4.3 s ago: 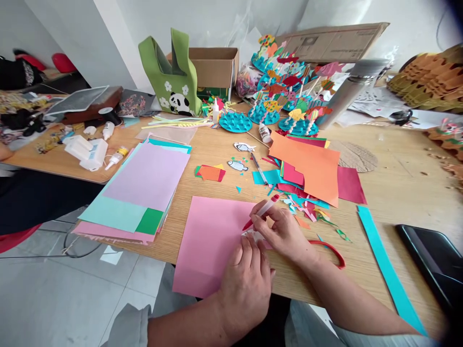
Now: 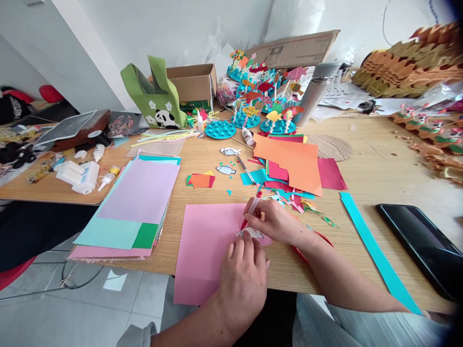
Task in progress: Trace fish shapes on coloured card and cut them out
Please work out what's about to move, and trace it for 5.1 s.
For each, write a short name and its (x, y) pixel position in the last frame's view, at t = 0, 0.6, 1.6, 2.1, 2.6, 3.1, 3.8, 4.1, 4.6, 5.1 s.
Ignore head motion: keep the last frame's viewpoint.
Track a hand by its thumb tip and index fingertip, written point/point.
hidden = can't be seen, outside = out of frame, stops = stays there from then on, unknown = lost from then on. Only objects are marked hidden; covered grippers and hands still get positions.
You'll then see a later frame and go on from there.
red and white marker pen: (252, 209) (257, 206) (258, 208) (261, 208) (262, 208) (266, 210) (267, 210) (268, 210) stops
right hand: (247, 216)/(250, 220) (255, 215)/(254, 219) (256, 218)/(256, 221) (257, 218)/(258, 220) (258, 217)/(258, 220) (260, 219)/(258, 221) (260, 217)/(261, 222) (260, 217)/(260, 223) (262, 220)/(261, 225) (265, 223)/(264, 226)

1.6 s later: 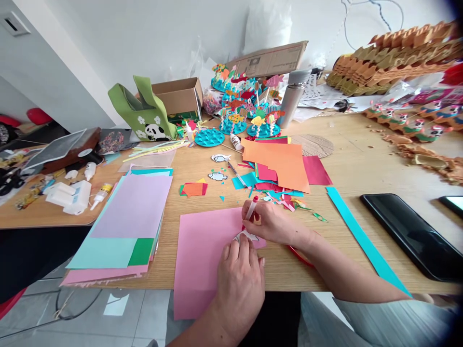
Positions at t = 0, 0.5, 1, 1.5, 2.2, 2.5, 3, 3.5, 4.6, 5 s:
red and white marker pen: (250, 211) (253, 211) (254, 211) (257, 213) (259, 212) stops
right hand: (249, 222)/(249, 224) (251, 221)/(251, 224) (251, 221)/(251, 223) (253, 222)/(252, 224) (253, 220)/(254, 225) (253, 220)/(253, 226) (255, 223)/(255, 228) (258, 226)/(258, 229) (260, 226)/(262, 229) (260, 226)/(262, 229)

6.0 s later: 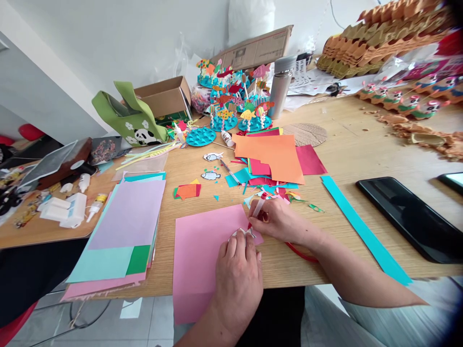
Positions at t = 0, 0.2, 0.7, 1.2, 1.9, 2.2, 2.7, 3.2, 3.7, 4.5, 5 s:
red and white marker pen: (257, 210) (258, 209) (259, 209) (264, 210) (266, 212) (271, 215) (274, 216) (276, 229) (278, 237) (276, 230) (278, 232)
left hand: (254, 252)/(251, 234) (254, 252)/(251, 233) (254, 251)/(252, 234) (254, 249)/(253, 233) (252, 248)/(253, 235) (243, 251)/(252, 241) stops
right hand: (254, 220)/(258, 223) (256, 218)/(259, 223) (256, 218)/(260, 222) (257, 218)/(258, 223) (258, 219)/(261, 227) (261, 220)/(261, 228) (261, 220)/(264, 230) (262, 229)/(264, 235) (262, 234)/(264, 240) (262, 230)/(263, 237) (264, 232)/(268, 240)

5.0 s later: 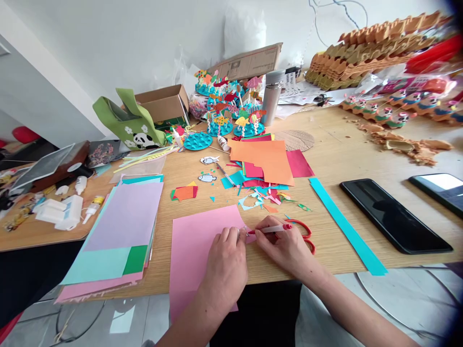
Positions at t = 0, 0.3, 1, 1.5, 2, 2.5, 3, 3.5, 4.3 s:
red and white marker pen: (270, 229) (272, 231) (276, 231) (265, 241) (261, 237) (260, 237) (289, 255) (256, 257) (255, 256)
left hand: (236, 248)/(245, 230) (236, 247)/(245, 231) (236, 248)/(245, 231) (237, 247)/(248, 237) (235, 240)/(247, 238) (238, 239)/(246, 242) (236, 237)/(246, 240) stops
right hand: (257, 229)/(260, 237) (257, 230)/(261, 238) (261, 229)/(262, 235) (260, 237)/(245, 231) (258, 235)/(246, 234) (259, 236)/(246, 235) (266, 245)/(252, 232) (243, 254)/(242, 255) (244, 254)/(243, 255)

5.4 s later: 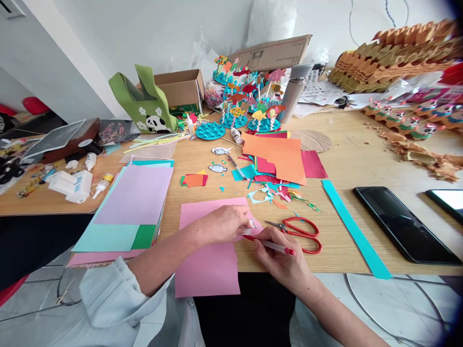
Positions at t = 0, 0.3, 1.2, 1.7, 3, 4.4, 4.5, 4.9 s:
red and white marker pen: (270, 245) (272, 243) (275, 237) (278, 232) (278, 228) (278, 230) (278, 230) (282, 231)
left hand: (246, 229)/(245, 235) (246, 230)/(245, 236) (249, 232)/(249, 233) (249, 231)/(249, 232) (246, 229)/(255, 228) stops
right hand: (258, 241)/(259, 245) (260, 239)/(262, 245) (263, 235)/(265, 242) (265, 230)/(267, 237) (267, 226)/(269, 234) (266, 227)/(269, 233) (267, 227)/(270, 233) (269, 227)/(273, 234)

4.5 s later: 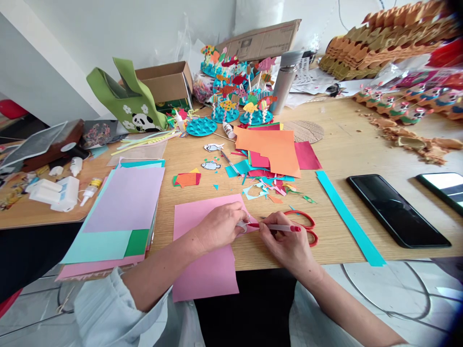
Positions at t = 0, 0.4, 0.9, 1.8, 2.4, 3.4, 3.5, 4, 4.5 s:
red and white marker pen: (273, 227) (278, 227) (281, 226) (280, 224) (282, 227) (264, 220) (264, 220) (259, 215) (322, 235)
left hand: (242, 226)/(253, 226) (241, 226)/(251, 225) (241, 227)/(250, 225) (244, 225)/(247, 230) (244, 228)/(249, 231) (250, 241)/(251, 225) (252, 243)/(251, 224) (263, 245)/(251, 224) (232, 237)/(243, 224)
right hand: (262, 223)/(266, 230) (265, 223)/(269, 231) (267, 222)/(271, 230) (267, 221)/(271, 228) (267, 221)/(260, 212) (259, 223)/(249, 217) (257, 223)/(249, 217) (252, 219)/(241, 210) (295, 222)/(286, 224)

